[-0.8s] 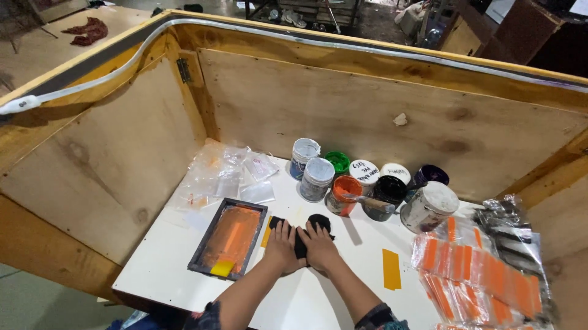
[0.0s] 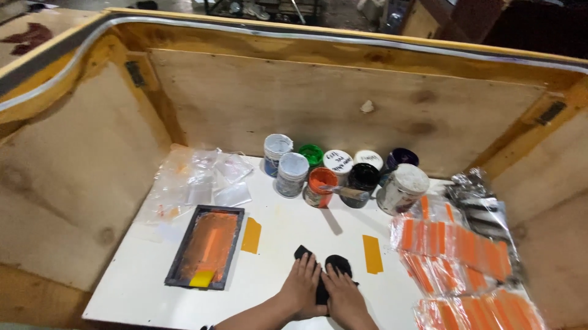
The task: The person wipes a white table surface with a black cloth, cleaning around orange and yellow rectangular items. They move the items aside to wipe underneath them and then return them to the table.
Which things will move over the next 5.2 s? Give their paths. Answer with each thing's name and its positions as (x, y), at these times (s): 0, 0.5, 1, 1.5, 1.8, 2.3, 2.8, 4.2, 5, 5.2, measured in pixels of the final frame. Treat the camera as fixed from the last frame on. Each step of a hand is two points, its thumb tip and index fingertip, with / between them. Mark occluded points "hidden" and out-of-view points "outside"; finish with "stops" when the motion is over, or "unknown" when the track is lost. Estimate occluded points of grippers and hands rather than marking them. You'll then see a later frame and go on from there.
black cloth: (322, 276) (354, 256) (347, 227) (337, 229) (308, 231) (285, 247) (301, 268) (321, 241) (320, 242) (314, 243)
left hand: (332, 311)/(322, 265) (357, 283)/(355, 245) (350, 250)/(346, 213) (340, 253)/(335, 215) (310, 256)/(304, 216) (296, 275)/(278, 234) (310, 291)/(297, 255) (313, 226)/(307, 239) (318, 228)/(311, 243) (316, 240)/(312, 245)
right hand: (332, 296)/(322, 271) (359, 272)/(355, 249) (341, 246)/(347, 219) (334, 247)/(340, 219) (306, 251)/(312, 222) (294, 265)/(289, 236) (309, 278)/(301, 261) (308, 253)/(309, 231) (309, 253)/(310, 229) (311, 256)/(308, 238)

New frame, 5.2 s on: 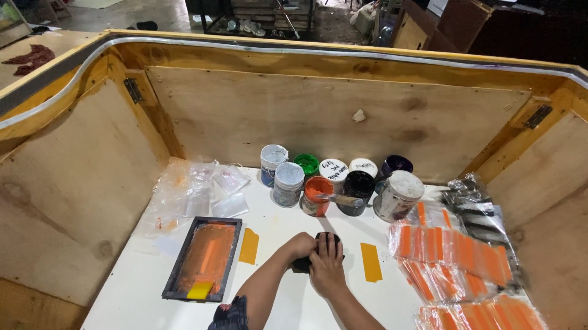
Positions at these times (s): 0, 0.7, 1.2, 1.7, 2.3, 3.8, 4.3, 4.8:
left hand: (317, 249)/(313, 254) (308, 225)/(310, 244) (318, 245)/(312, 257) (317, 235)/(315, 254) (298, 225)/(304, 244) (318, 248)/(323, 253) (310, 238)/(307, 251) (318, 248)/(322, 246)
right hand: (312, 265)/(308, 247) (311, 261)/(315, 236) (312, 262)/(311, 241) (312, 261)/(312, 237) (316, 251)/(311, 240) (316, 261)/(316, 260) (312, 258)/(307, 245) (314, 261)/(310, 256)

